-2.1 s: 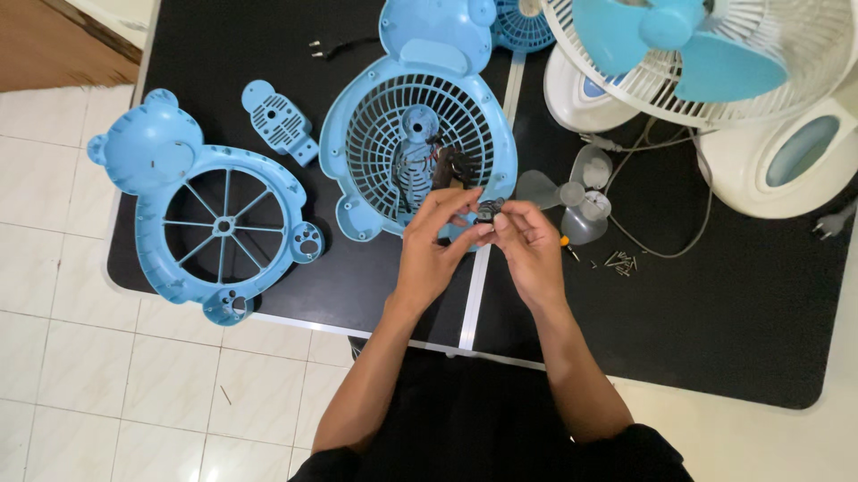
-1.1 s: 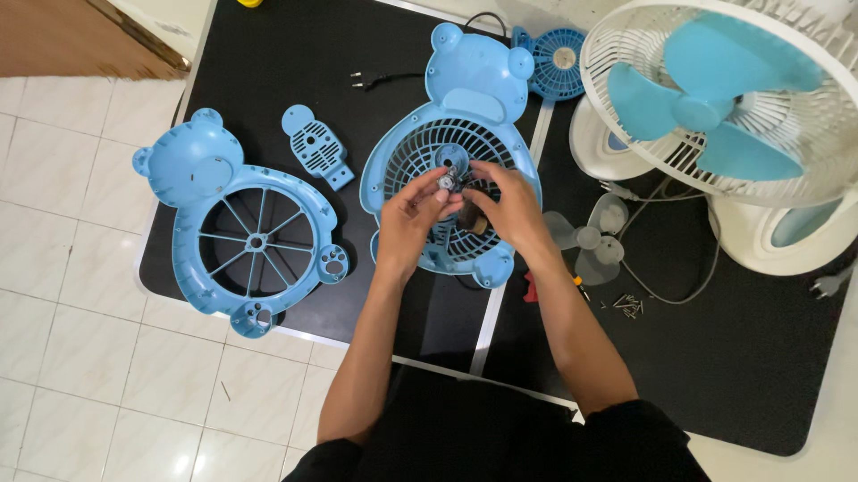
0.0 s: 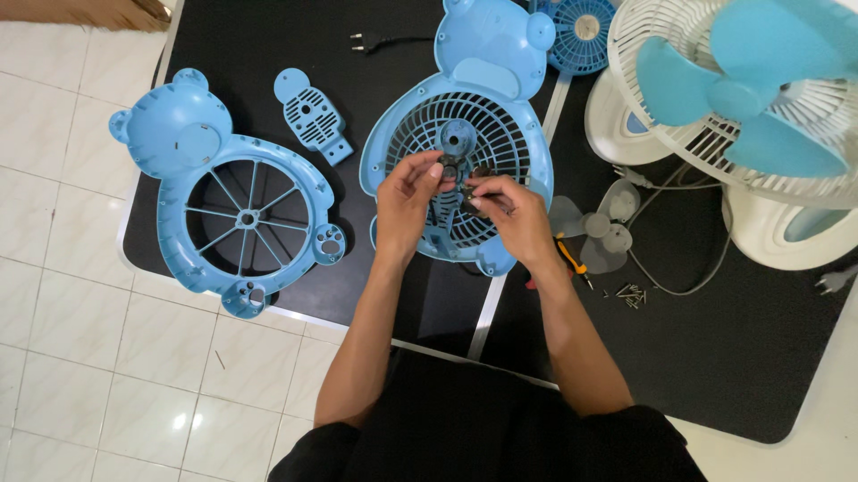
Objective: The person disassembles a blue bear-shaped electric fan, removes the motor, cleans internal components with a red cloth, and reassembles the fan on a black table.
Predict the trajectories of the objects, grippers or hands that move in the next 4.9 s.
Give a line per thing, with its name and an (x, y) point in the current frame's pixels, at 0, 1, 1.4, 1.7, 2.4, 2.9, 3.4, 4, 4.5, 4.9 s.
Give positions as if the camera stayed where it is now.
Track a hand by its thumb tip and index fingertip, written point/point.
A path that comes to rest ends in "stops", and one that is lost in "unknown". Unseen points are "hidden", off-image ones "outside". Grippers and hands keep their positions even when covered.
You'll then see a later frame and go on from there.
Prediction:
small metal motor rotor with bracket: (449, 165) (468, 171) (471, 172) (473, 173) (474, 175) (471, 177) (472, 177) (475, 177) stops
dark fan motor body with wires: (472, 199) (474, 179) (477, 176) (478, 176) (478, 173) stops
left hand: (438, 168)/(443, 154) (459, 178)/(462, 162) (463, 180)/(467, 162) (464, 180)/(470, 162) (464, 183)/(468, 168) (464, 184)/(463, 165) (463, 183)/(464, 165) (465, 183)/(462, 169) (465, 182)/(463, 157) (464, 185)/(466, 160)
right hand: (475, 202)/(476, 193) (473, 202)/(478, 178) (476, 197)/(481, 176) (477, 196)/(483, 177) (476, 195)/(487, 177) (473, 196)/(483, 182) (477, 195)/(486, 177) (481, 195)/(488, 171) (487, 191)/(480, 185) (490, 191)/(479, 188)

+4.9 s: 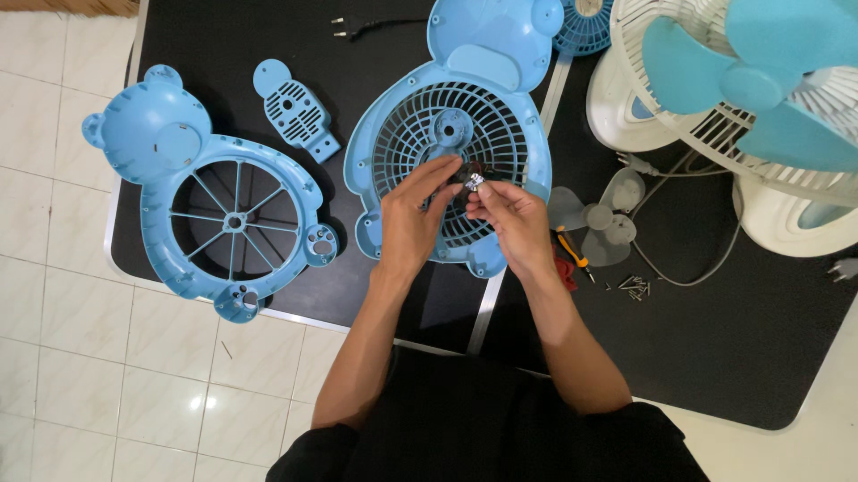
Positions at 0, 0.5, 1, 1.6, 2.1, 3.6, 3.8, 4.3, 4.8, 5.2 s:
left hand: (456, 188)/(457, 161) (455, 189)/(458, 168) (458, 190)/(459, 169) (458, 190)/(461, 170) (458, 191)/(459, 172) (461, 192)/(461, 177) stops
right hand: (486, 189)/(474, 185) (484, 189)/(472, 184) (490, 181)/(476, 182) (489, 184)/(478, 180) (483, 189)/(476, 180) (475, 197)/(479, 176) stops

